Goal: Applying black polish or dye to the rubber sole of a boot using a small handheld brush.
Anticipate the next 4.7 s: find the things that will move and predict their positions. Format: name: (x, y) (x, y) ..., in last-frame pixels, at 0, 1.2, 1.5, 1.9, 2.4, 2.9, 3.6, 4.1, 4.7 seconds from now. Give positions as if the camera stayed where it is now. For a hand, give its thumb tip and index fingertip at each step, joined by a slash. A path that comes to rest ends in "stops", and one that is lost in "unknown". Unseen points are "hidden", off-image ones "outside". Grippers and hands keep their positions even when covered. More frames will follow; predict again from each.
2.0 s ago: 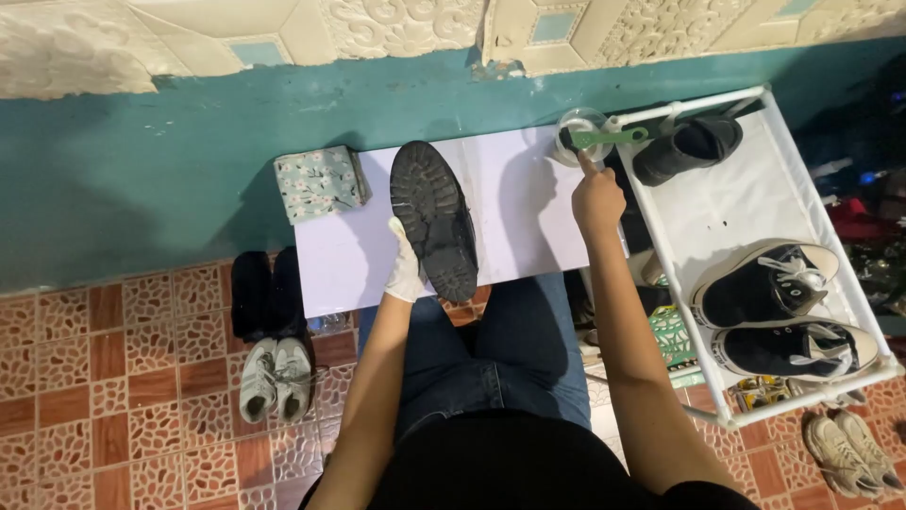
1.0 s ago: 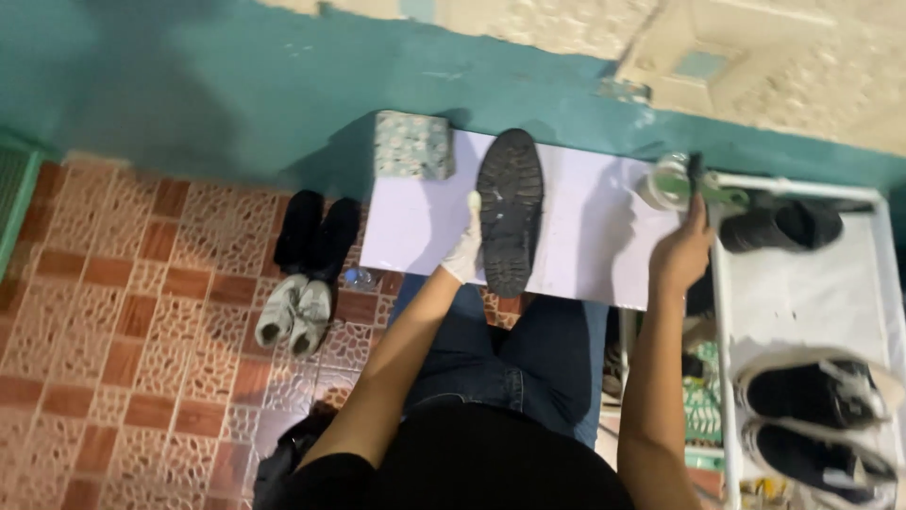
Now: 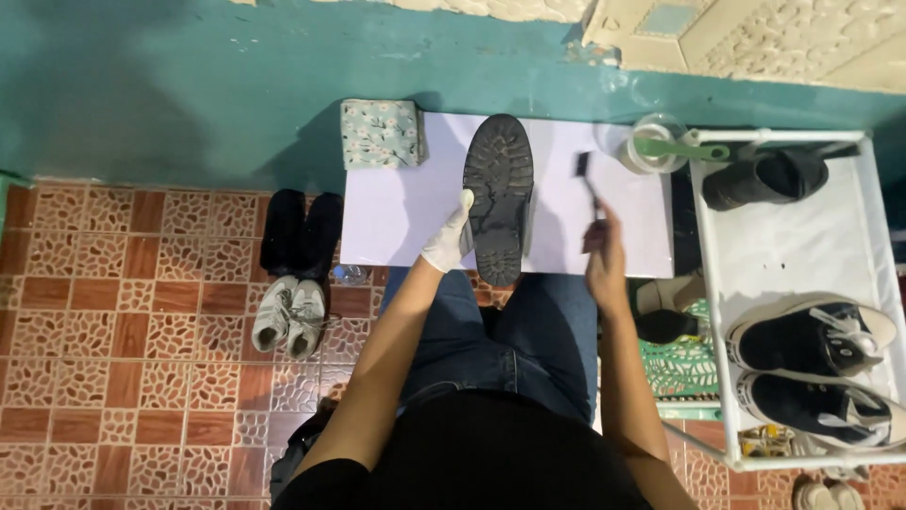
black boot: (498, 198) (517, 202) (520, 200) (518, 202) stops
small black brush: (589, 186) (536, 238) (535, 237) (545, 238) (548, 237) (553, 229) (573, 225) (561, 217) (544, 233)
left hand: (466, 191)/(483, 189) (492, 209)/(500, 194) (493, 207)/(497, 191) (496, 204)/(500, 187) (483, 202)/(486, 193) (478, 199)/(483, 195) (477, 202)/(487, 199) stops
right hand: (599, 246)/(601, 201) (570, 243)/(568, 239) (565, 242)/(565, 238) (579, 243)/(578, 238) (582, 242)/(580, 239) (579, 239)/(579, 233) (596, 233)/(596, 230) (596, 233)/(594, 225) (568, 246)/(565, 240)

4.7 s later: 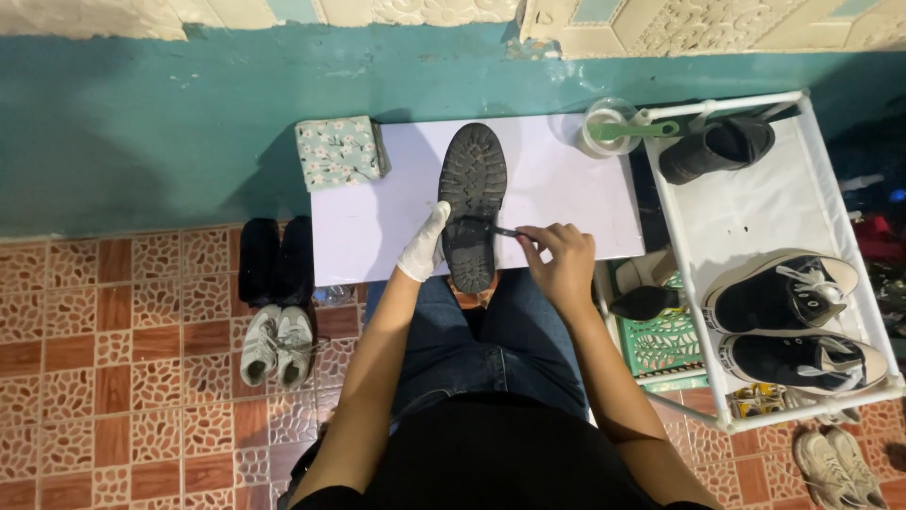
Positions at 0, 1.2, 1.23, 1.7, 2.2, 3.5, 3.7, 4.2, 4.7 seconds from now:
black boot: (471, 205) (474, 210) (474, 209) (472, 214) (474, 214) (476, 135) (472, 132) (477, 133) (480, 124)
small black brush: (498, 229) (495, 231) (495, 231) (486, 242) (479, 251) (615, 136) (615, 131) (607, 135) (616, 133)
left hand: (430, 212)/(451, 202) (437, 217)/(448, 208) (437, 216)/(448, 207) (440, 206)/(458, 195) (443, 208)/(459, 194) (447, 123)/(456, 131) (444, 116)/(442, 121) (503, 197)/(421, 161) (504, 178)/(451, 146)
right hand: (523, 238)/(519, 233) (517, 234)/(515, 229) (515, 237)/(512, 232) (508, 245)/(505, 241) (507, 251)/(502, 247) (637, 168)/(628, 145) (637, 169)/(629, 144) (629, 168)/(620, 145) (633, 166)/(633, 139)

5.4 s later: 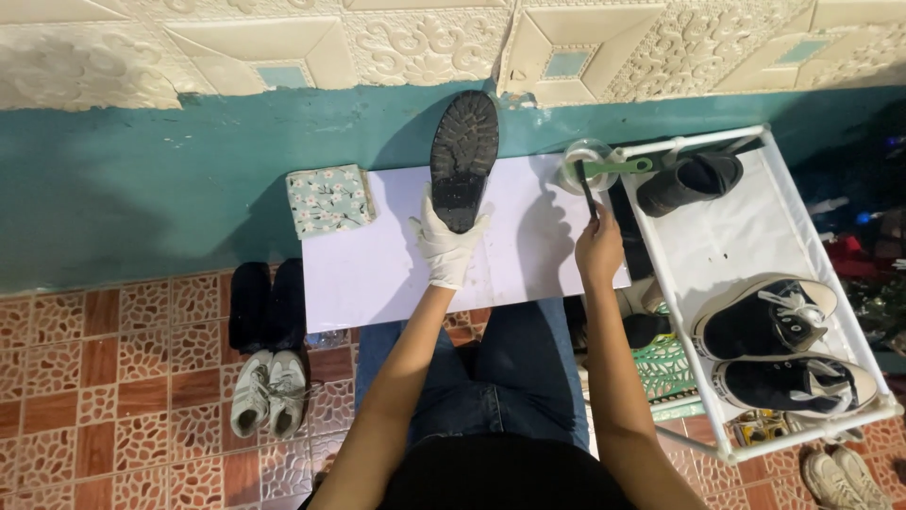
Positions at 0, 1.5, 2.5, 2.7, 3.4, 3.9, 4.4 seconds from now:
small black brush: (586, 191) (490, 187) (489, 154) (472, 192) (481, 174) (495, 175) (497, 174)
right hand: (596, 221)/(596, 203) (504, 230)/(501, 194) (498, 205)/(493, 163) (485, 244)/(477, 202) (504, 217)/(490, 184) (522, 202)/(507, 178) (524, 195)/(514, 190)

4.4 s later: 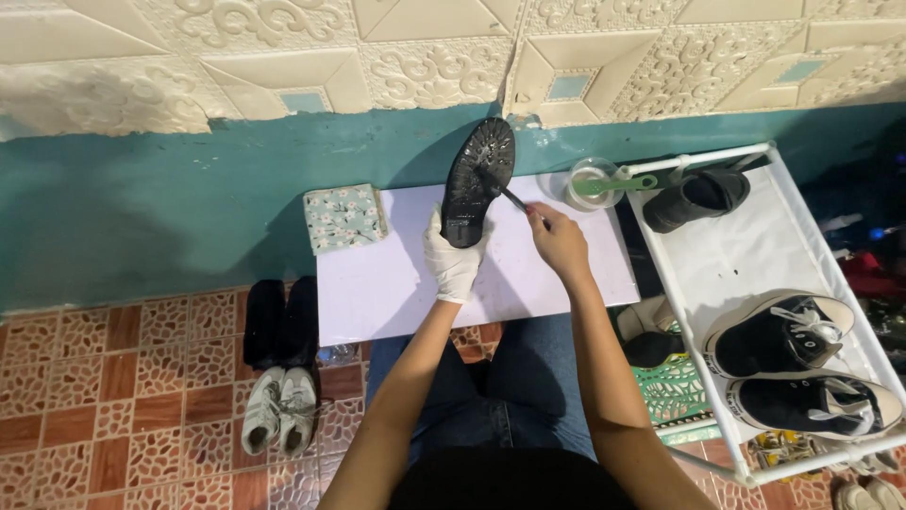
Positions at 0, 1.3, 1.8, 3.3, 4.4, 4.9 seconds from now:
small black brush: (508, 195) (498, 168) (516, 164) (516, 181) (591, 194) (603, 178)
right hand: (534, 215)/(525, 210) (519, 177)/(529, 213) (532, 175)/(539, 202) (540, 199)/(543, 213) (607, 211)/(596, 197) (621, 207)/(611, 185)

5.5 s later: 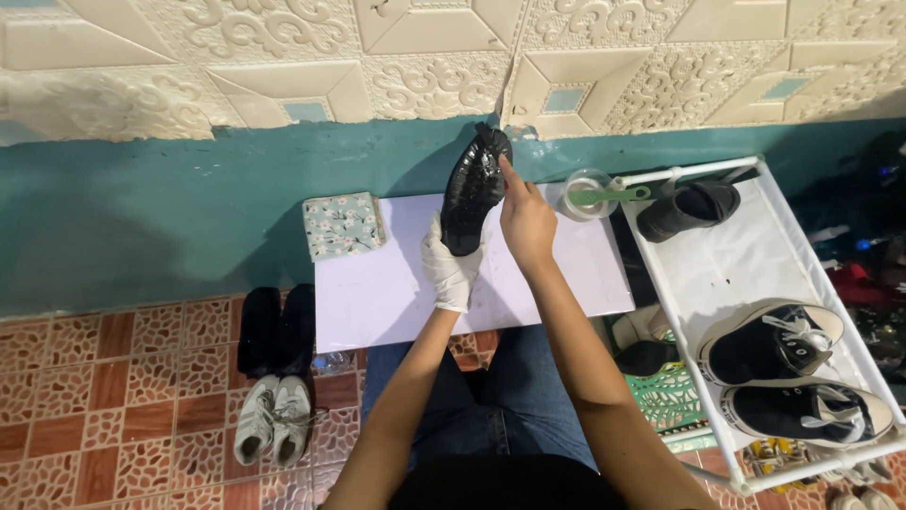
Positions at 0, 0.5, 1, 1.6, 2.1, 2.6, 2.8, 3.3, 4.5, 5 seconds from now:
small black brush: (493, 146) (490, 147) (491, 158) (495, 163) (503, 178) (490, 214) (498, 202) (516, 189) (465, 187) (475, 185)
right hand: (512, 190)/(501, 157) (511, 184)/(498, 157) (513, 193)/(499, 169) (516, 201)/(504, 174) (521, 219)/(511, 190) (511, 251)/(500, 224) (516, 240)/(507, 213) (529, 228)/(523, 201) (490, 223)/(474, 197) (508, 204)/(485, 193)

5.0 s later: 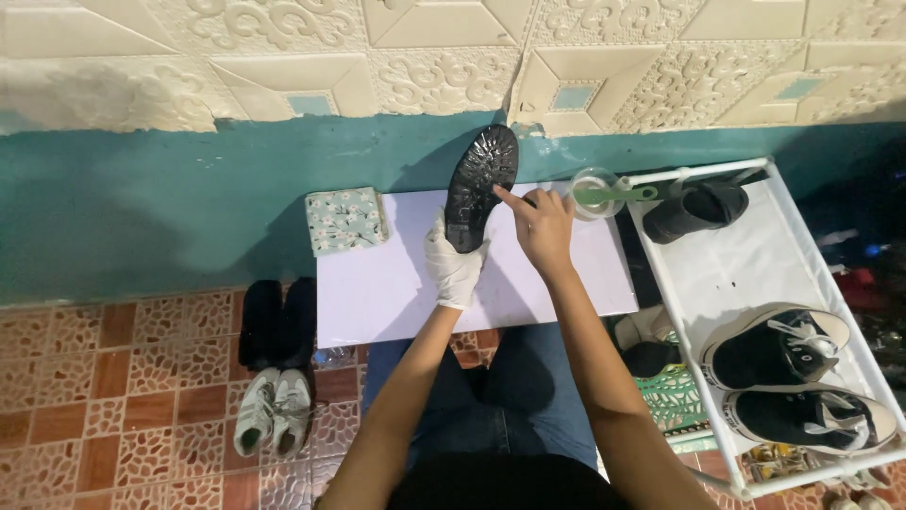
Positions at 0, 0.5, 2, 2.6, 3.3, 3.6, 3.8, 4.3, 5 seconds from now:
small black brush: (484, 183) (486, 181) (593, 199) (619, 184) (494, 187) (494, 185) (495, 184) (473, 183) (495, 197)
right hand: (517, 203)/(494, 191) (515, 201)/(495, 191) (617, 216)/(603, 208) (640, 212)/(633, 198) (514, 200)/(510, 190) (513, 198)/(509, 188) (515, 197)/(510, 185) (496, 198)/(491, 187) (508, 208)/(503, 199)

